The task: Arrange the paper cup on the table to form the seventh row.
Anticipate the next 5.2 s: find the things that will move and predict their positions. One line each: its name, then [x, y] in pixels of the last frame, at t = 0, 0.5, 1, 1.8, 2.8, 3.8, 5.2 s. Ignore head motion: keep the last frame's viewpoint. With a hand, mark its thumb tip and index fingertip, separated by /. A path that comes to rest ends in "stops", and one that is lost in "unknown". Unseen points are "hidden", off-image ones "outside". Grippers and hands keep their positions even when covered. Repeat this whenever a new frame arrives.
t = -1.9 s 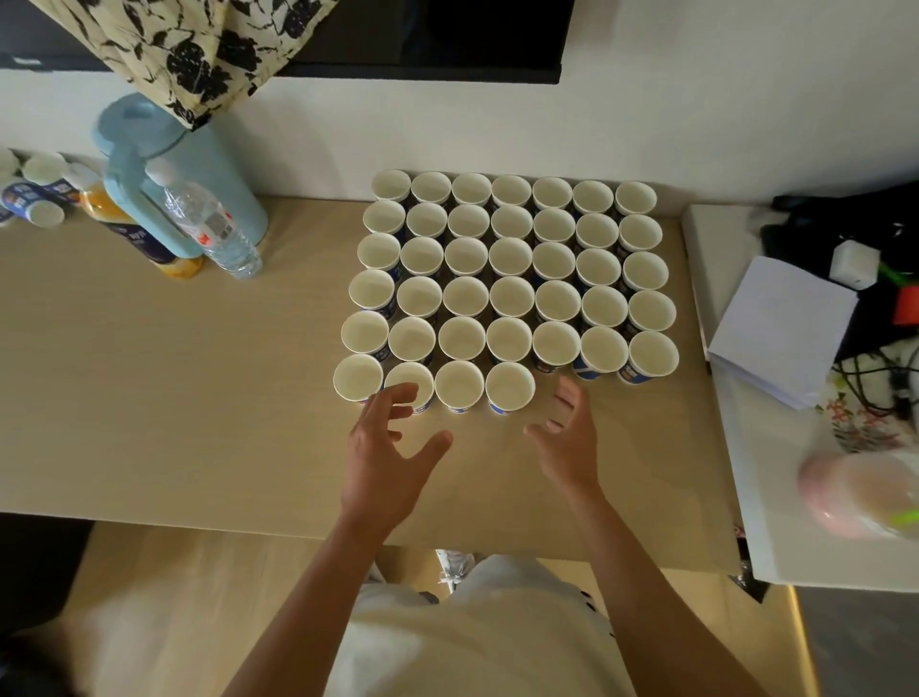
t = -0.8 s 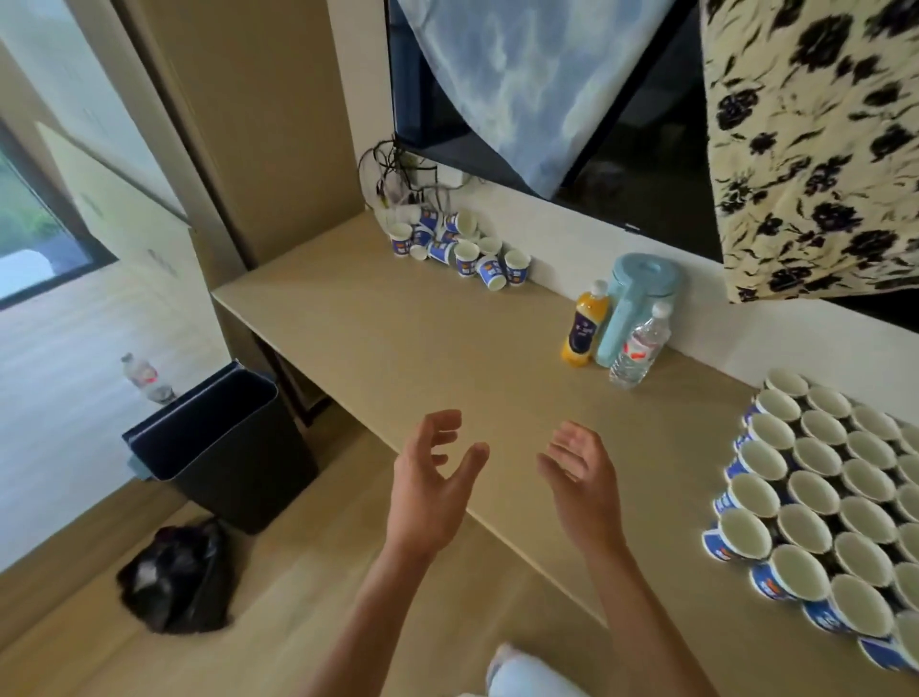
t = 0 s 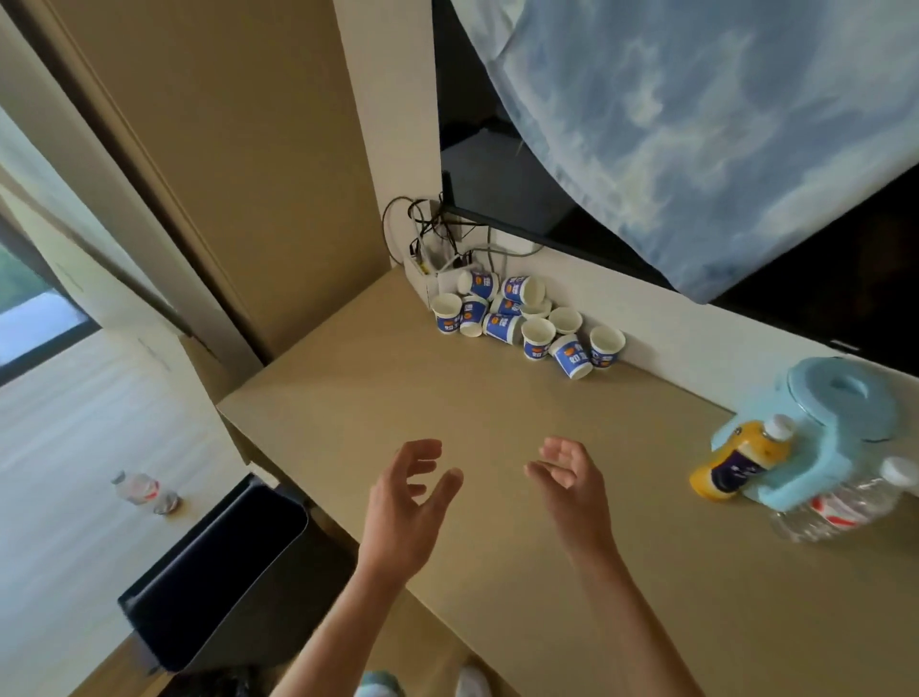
blue and white paper cup: [523, 290] [523, 290] [519, 288] [416, 301] [385, 307] [488, 375] outside
blue and white paper cup: [477, 285] [477, 285] [477, 285] [477, 285] [484, 296] [578, 409] outside
left hand: [457, 467]/[444, 446] [434, 355]/[434, 352] [423, 332]/[424, 327] [428, 303]/[415, 284] [399, 311]/[383, 291] [495, 400]/[485, 350] outside
right hand: [528, 466]/[543, 445] [493, 320]/[508, 308] [501, 303]/[517, 292] [419, 270]/[430, 263] [478, 274]/[504, 303] [542, 415]/[594, 405] outside

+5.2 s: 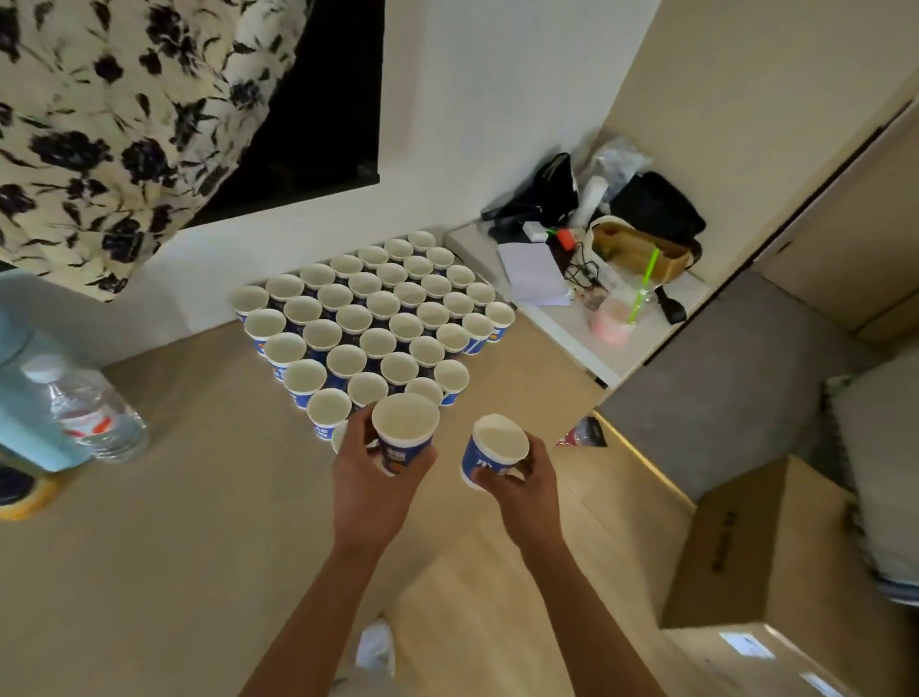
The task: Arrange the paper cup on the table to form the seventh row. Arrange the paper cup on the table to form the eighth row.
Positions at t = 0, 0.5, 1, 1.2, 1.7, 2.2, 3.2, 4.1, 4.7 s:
blue and white paper cup: [405, 428] [451, 368] [488, 348] [492, 351] [502, 352] [509, 337] [507, 352] [495, 351] [495, 351]
blue and white paper cup: [494, 450] [501, 362] [492, 360] [487, 363] [476, 361] [484, 355] stops
left hand: [433, 449]/[392, 407] [477, 379]/[437, 349] [513, 352]/[470, 336] [515, 353]/[475, 337] [525, 354]/[487, 340] [536, 340]/[488, 328] [539, 345]/[494, 328] [522, 353]/[485, 335] [473, 390]/[431, 394]
right hand: [473, 474]/[504, 435] [488, 385]/[504, 360] [488, 380]/[491, 352] [484, 382]/[485, 353] [478, 380]/[475, 351] [518, 352]/[508, 321] [505, 373]/[508, 345] [518, 370]/[517, 339] [462, 369]/[452, 336]

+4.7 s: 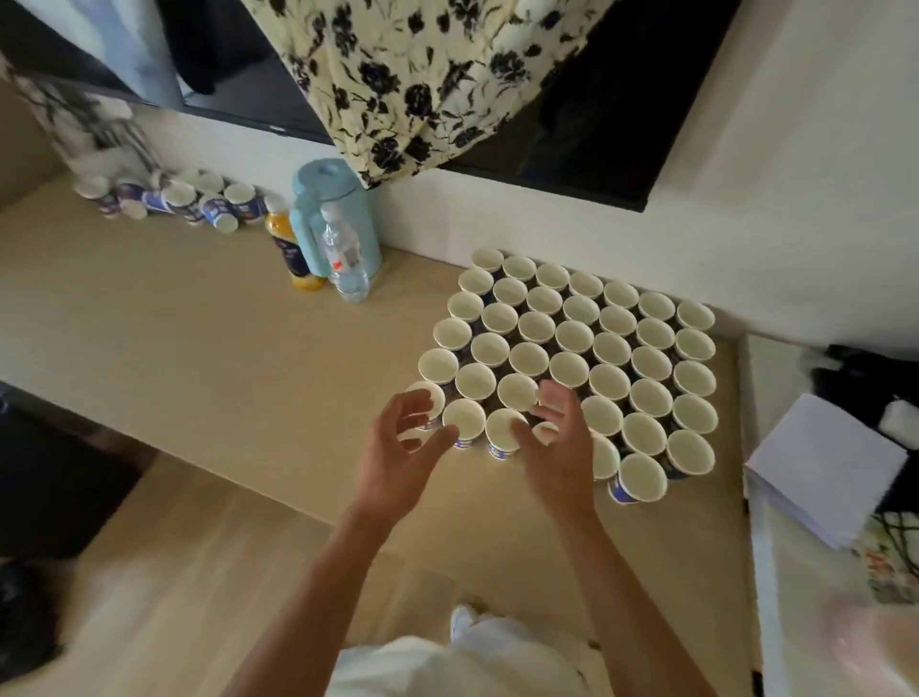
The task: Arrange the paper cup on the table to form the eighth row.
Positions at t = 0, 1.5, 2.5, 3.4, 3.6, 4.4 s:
blue and white paper cup: [98, 194] [98, 194] [114, 198] [25, 201] [20, 206] [36, 187]
blue and white paper cup: [131, 198] [131, 198] [131, 198] [140, 205] [128, 214] [114, 225]
left hand: [458, 429]/[435, 399] outside [120, 209]/[97, 196] [39, 204]/[16, 193] [34, 208]/[12, 199] [46, 195]/[30, 171]
right hand: [512, 423]/[537, 389] [70, 267]/[99, 255] [98, 251]/[117, 239] [116, 203]/[137, 183] [112, 217]/[124, 192] [81, 226]/[116, 208]

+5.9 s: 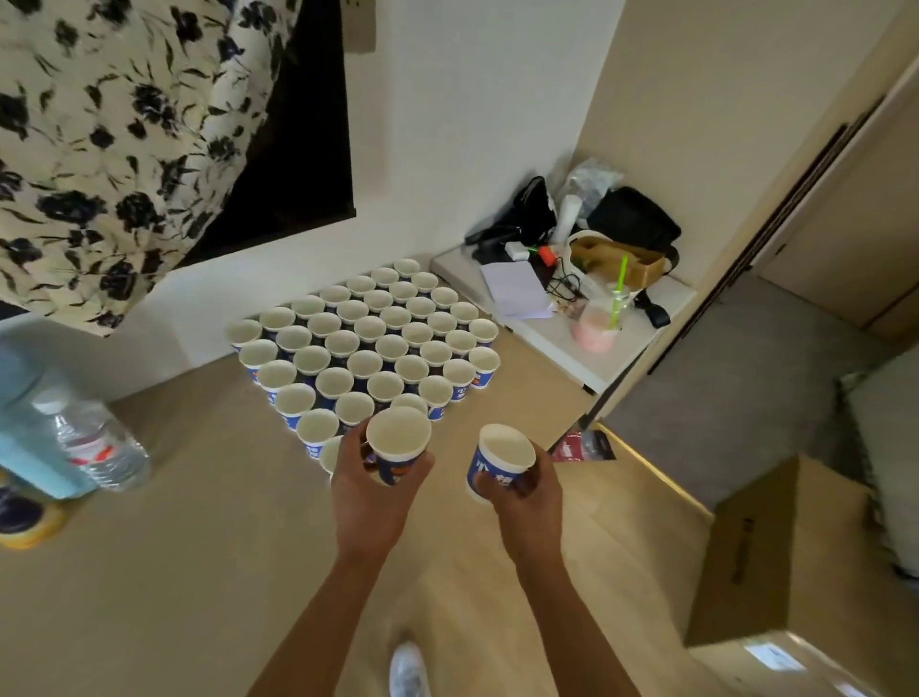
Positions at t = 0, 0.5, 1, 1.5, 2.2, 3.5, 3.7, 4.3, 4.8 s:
blue and white paper cup: [398, 443] [471, 362] [504, 332] [517, 330] [486, 342] [366, 499] [366, 496] stops
blue and white paper cup: [498, 461] [532, 374] [526, 339] [508, 351] stops
left hand: [430, 459]/[385, 425] [492, 378]/[458, 349] [522, 342]/[486, 324] [534, 333]/[496, 331] [506, 342]/[462, 341] [390, 505]/[349, 498] [391, 503]/[348, 496] [399, 492]/[340, 498] [376, 483]/[309, 526]
right hand: [473, 478]/[512, 442] [516, 390]/[541, 363] [518, 354]/[526, 337] [504, 369]/[507, 348] [521, 348]/[523, 316] [393, 424]/[380, 383] [396, 424]/[385, 381] [410, 413]/[401, 376] [382, 439]/[359, 403]

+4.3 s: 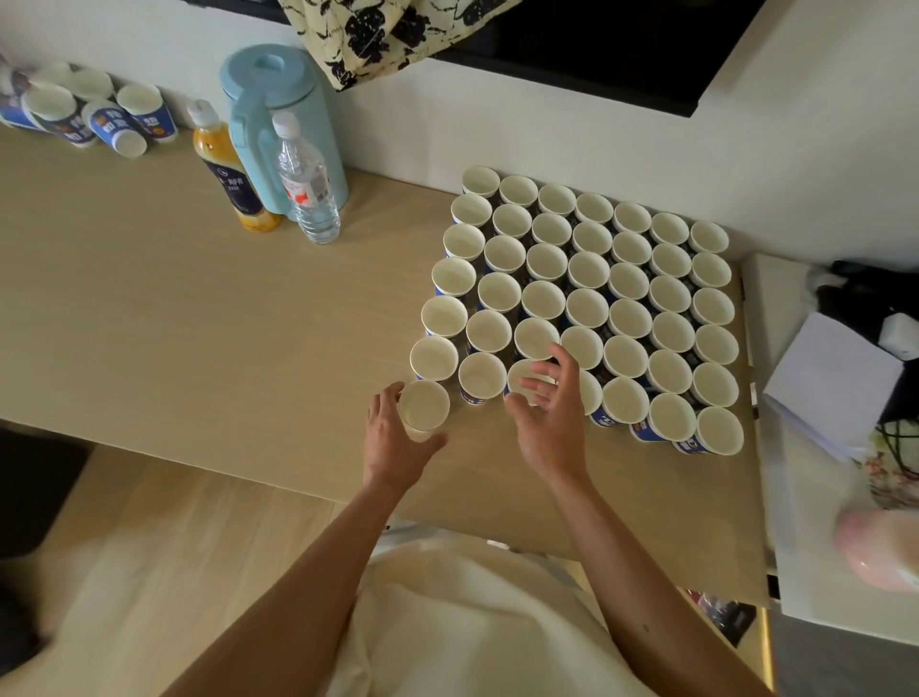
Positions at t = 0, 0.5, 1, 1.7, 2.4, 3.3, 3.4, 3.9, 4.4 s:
blue and white paper cup: [115, 128] [115, 128] [115, 128] [115, 128] [115, 128] [29, 135] outside outside outside
left hand: [447, 440]/[404, 390] [388, 419]/[306, 391] [41, 443]/[29, 424] outside outside outside outside outside outside
right hand: [505, 390]/[542, 346] [441, 387]/[459, 333] [191, 415]/[205, 352] [36, 285]/[59, 247] [44, 142]/[91, 117] [13, 155]/[63, 132] outside/[31, 125] [105, 131]/[179, 124] [121, 111]/[167, 108]

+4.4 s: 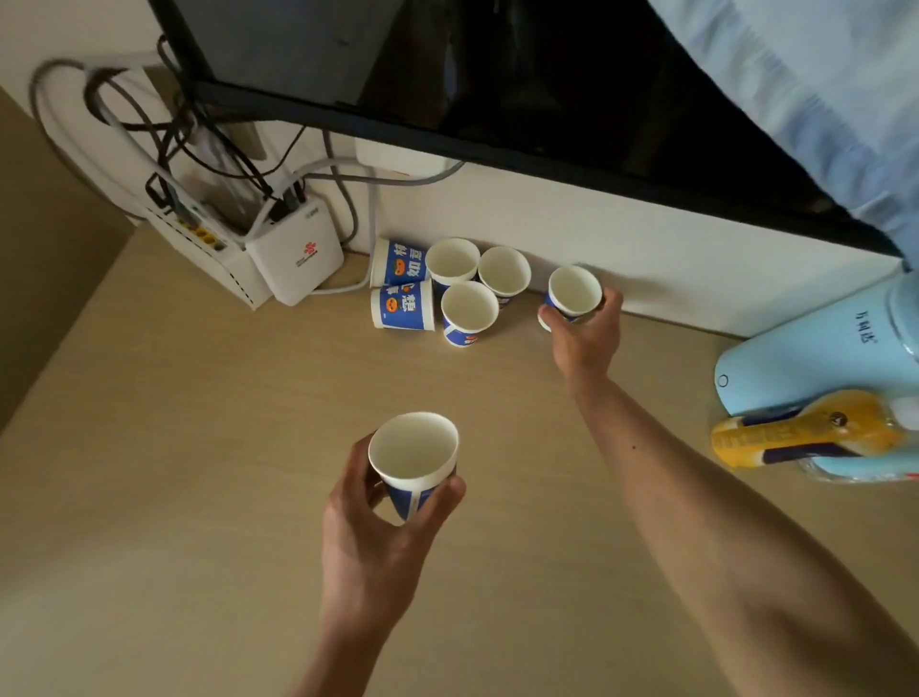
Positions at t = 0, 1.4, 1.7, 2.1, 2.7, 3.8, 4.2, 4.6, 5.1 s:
blue and white paper cup: [414, 463] outside outside outside outside outside outside outside outside
blue and white paper cup: [572, 296] outside outside outside outside outside stops
left hand: [459, 492]/[423, 445] outside outside outside outside outside outside outside outside
right hand: [543, 305]/[588, 293] outside outside outside outside outside outside outside outside

